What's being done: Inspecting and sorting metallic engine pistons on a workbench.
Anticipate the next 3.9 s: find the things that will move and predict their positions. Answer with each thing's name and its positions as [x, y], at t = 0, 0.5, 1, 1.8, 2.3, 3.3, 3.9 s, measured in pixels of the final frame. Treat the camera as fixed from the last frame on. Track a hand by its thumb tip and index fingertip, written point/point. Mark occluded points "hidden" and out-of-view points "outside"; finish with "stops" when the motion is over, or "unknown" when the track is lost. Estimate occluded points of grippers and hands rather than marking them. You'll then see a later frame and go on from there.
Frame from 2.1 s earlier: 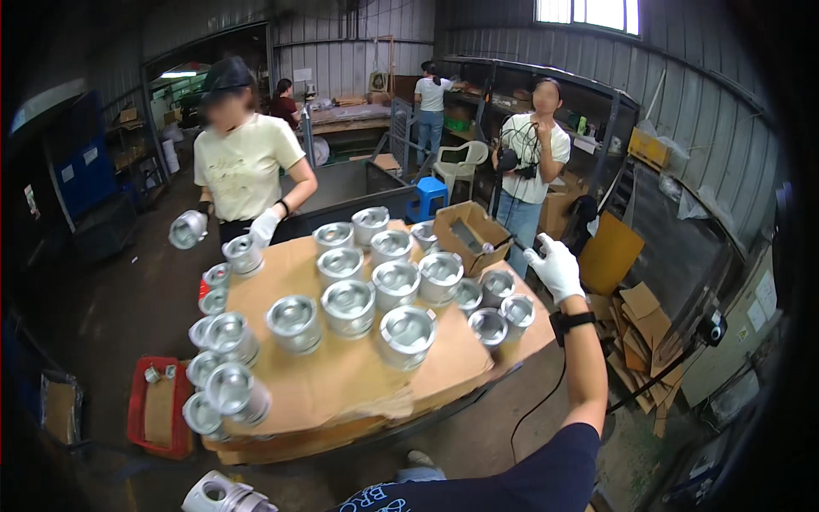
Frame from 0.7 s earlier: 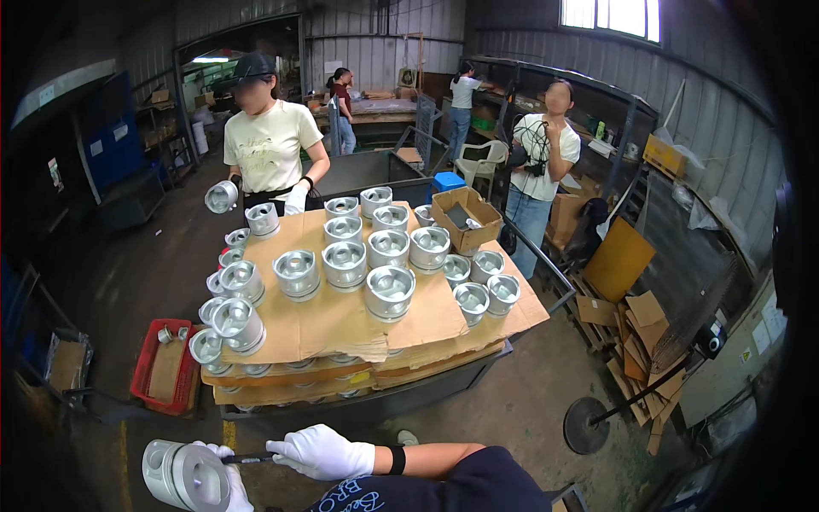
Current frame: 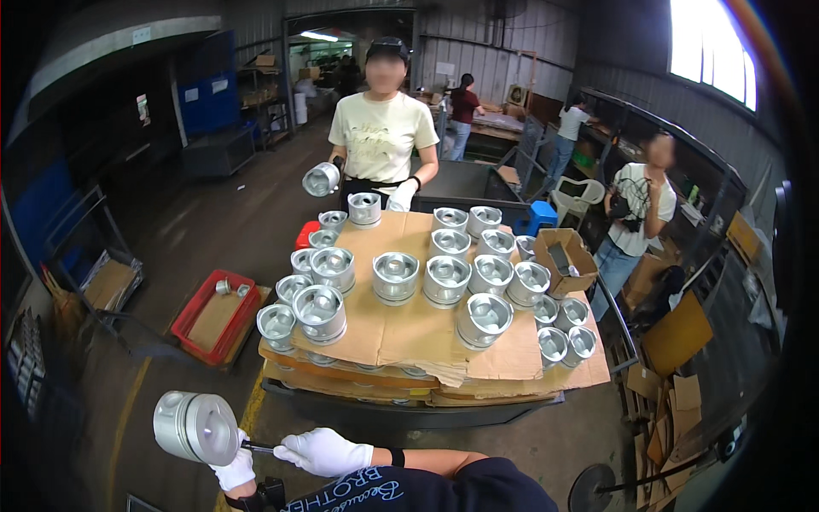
silver metal piston: [196, 428] [192, 427] [246, 396] [226, 377] [232, 377] [247, 356] [227, 316]
black marker pen: [261, 448] [299, 387] [226, 380] [264, 360] [277, 346] [262, 332] [240, 323]
left hand: [229, 430]/[211, 421] [199, 427]/[200, 407] [191, 370]/[197, 356] [192, 349]/[196, 346] [191, 351]/[201, 344] [209, 343]/[215, 340] [215, 311]/[221, 313]
right hand: [279, 455]/[295, 453] [329, 397]/[321, 390] [236, 384]/[222, 363] [259, 366]/[266, 359] [262, 349]/[271, 347] [252, 335]/[263, 342] [232, 329]/[240, 332]

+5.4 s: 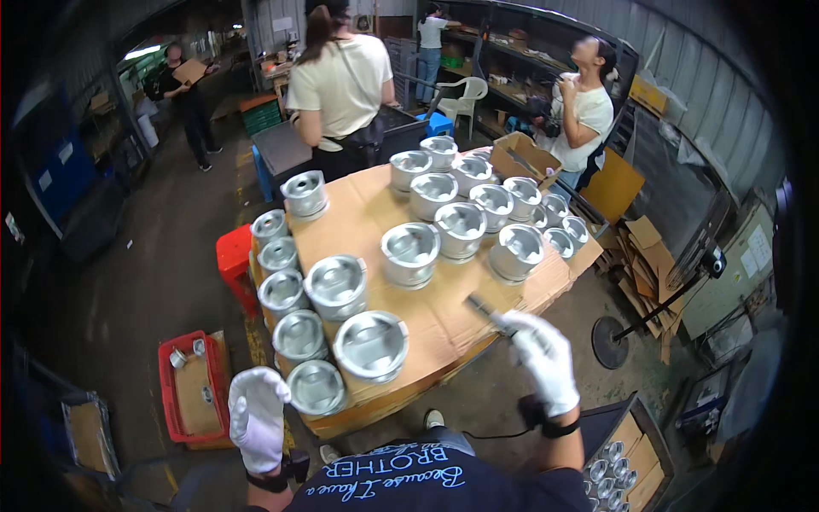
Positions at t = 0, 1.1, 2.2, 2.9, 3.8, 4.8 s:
silver metal piston: [409, 253] [402, 256] [446, 405] [356, 448] [331, 499] [317, 499]
left hand: [240, 401]/[255, 374] [395, 436]/[383, 411] [387, 509]/[397, 489] outside outside/[294, 470] outside
right hand: [516, 333]/[507, 318] [428, 286]/[413, 259] [468, 375]/[432, 397] [334, 423]/[325, 471] [362, 498]/[317, 490] outside/[302, 486]

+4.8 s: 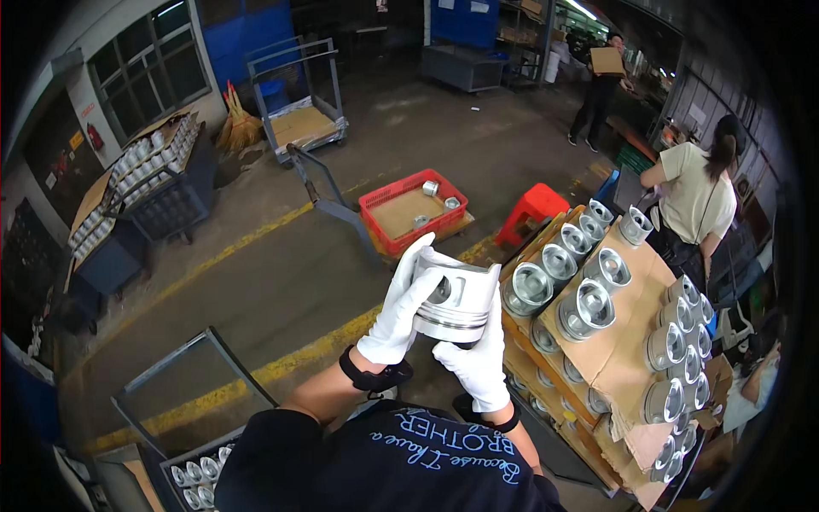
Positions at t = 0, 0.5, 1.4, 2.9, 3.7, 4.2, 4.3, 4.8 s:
silver metal piston: [453, 300] [468, 307] [464, 322] [467, 349] [465, 361] [496, 315] [497, 291] [567, 191]
left hand: [431, 274]/[433, 240] [453, 308]/[438, 241] [435, 277]/[480, 258] [450, 398]/[477, 292] [472, 412]/[478, 289] [503, 358]/[524, 288] [506, 335]/[524, 258] [578, 196]/[576, 158]
right hand: [429, 349]/[490, 275] [458, 365]/[485, 295] [515, 352]/[460, 314] [498, 330]/[487, 306] [493, 373]/[529, 324] [553, 408]/[572, 376] [559, 406]/[575, 377] [563, 400]/[583, 388]

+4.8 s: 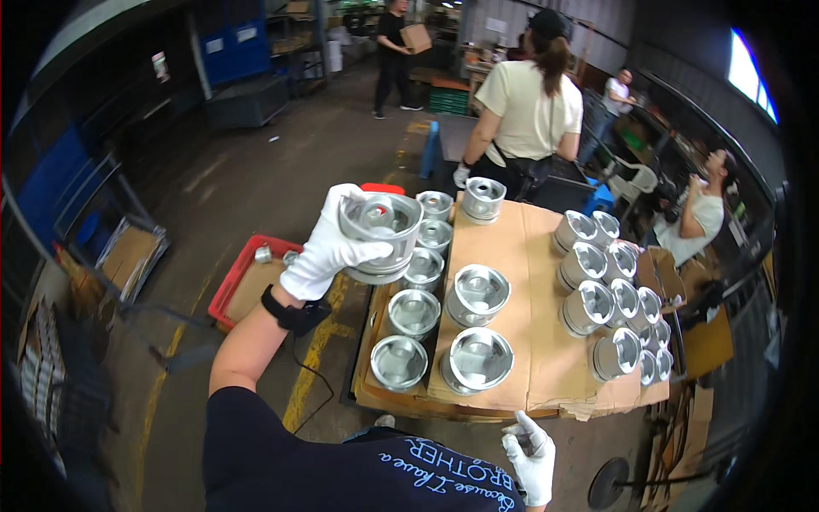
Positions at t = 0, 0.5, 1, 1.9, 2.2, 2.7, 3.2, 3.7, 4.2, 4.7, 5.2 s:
silver metal piston: [379, 233] [485, 237] [485, 262] stops
silver metal piston: [482, 200] [482, 200] [482, 200] [471, 197] [399, 184] [318, 404] [333, 451] [333, 439] [370, 455] [389, 462] [343, 484]
small gray abrasive piece: [517, 435] [506, 457] [509, 439] hidden hidden [468, 467] [384, 484] hidden hidden hidden hidden
left hand: [389, 256]/[366, 198] [490, 248]/[479, 209] [473, 278]/[486, 234] [477, 207]/[473, 199] [373, 155]/[388, 159] [259, 382]/[286, 375] [273, 435]/[313, 429] [276, 458]/[313, 423] [308, 481]/[343, 465] [310, 473]/[367, 475] [308, 444]/[372, 454]
right hand: [505, 441]/[519, 415] [502, 459]/[517, 446] [504, 444]/[519, 429] [504, 464]/[515, 457] [513, 462]/[522, 447] [463, 476]/[458, 453] [356, 500]/[381, 438] [309, 451]/[350, 427] [356, 459]/[378, 417] [381, 460]/[386, 417] [354, 487]/[338, 470]

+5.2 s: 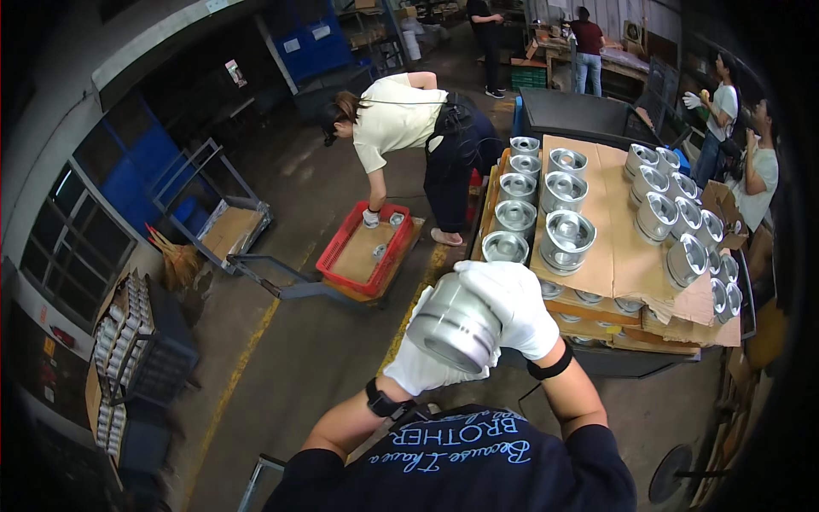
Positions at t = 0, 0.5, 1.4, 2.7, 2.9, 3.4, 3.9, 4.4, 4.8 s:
silver metal piston: [457, 328] [428, 339] [445, 328] [453, 326] [445, 332] [445, 310] [454, 316] [493, 321] [456, 334]
left hand: [428, 295]/[484, 303] [404, 290]/[473, 309] [399, 296]/[441, 286] [384, 307]/[411, 254] [374, 322]/[464, 266] [401, 287]/[433, 274] [444, 325]/[427, 267] [370, 341]/[421, 270] [442, 405]/[433, 282]
right hand: [469, 320]/[462, 275] [471, 341]/[497, 281] [450, 383]/[491, 305] [499, 348]/[448, 321] [508, 329]/[424, 326] [457, 361]/[493, 298] [438, 378]/[484, 295] [531, 351]/[479, 314] [445, 393]/[487, 300]

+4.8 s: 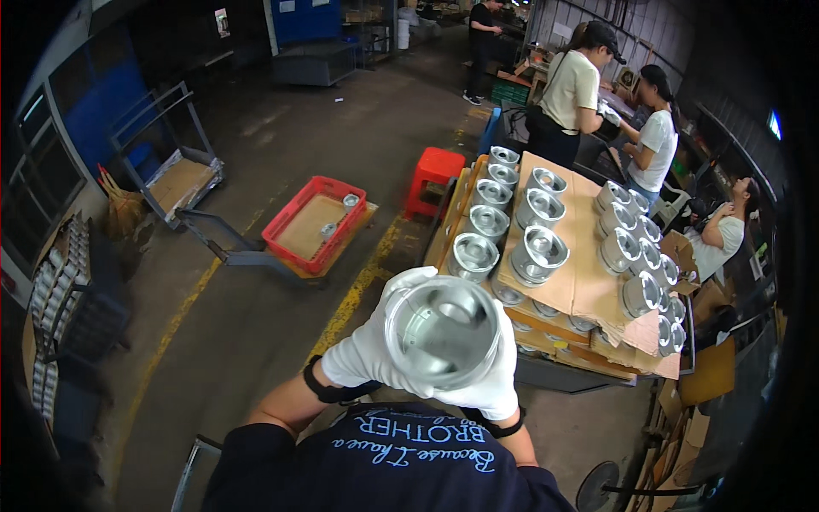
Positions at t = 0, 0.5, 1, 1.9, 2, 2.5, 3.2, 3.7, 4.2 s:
silver metal piston: [443, 332] [465, 361] [463, 339] [561, 357] [572, 362] [654, 205] [551, 160] stops
left hand: [426, 404]/[424, 275] [465, 388]/[475, 336] [464, 391]/[447, 274] [565, 400]/[570, 316] [558, 390]/[571, 308] [436, 319]/[428, 293] [361, 379]/[351, 376] [350, 386]/[343, 385] [363, 332]/[362, 339]
right hand: [422, 390]/[476, 301] [480, 330]/[470, 295] [465, 405]/[498, 318] [563, 373]/[559, 368] [581, 368]/[575, 361] [651, 222]/[652, 201] [543, 152]/[546, 151] [541, 159]/[544, 160] [614, 260]/[625, 258]

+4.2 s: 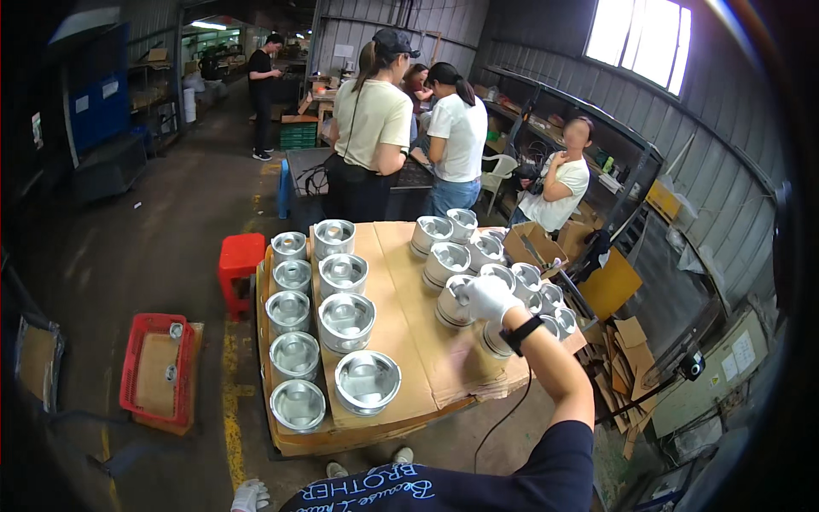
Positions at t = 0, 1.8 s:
silver metal piston: [458, 301] [408, 485]
left hand: [258, 483]/[262, 490] outside/[342, 487]
right hand: [457, 308]/[468, 297] [393, 421]/[361, 436]

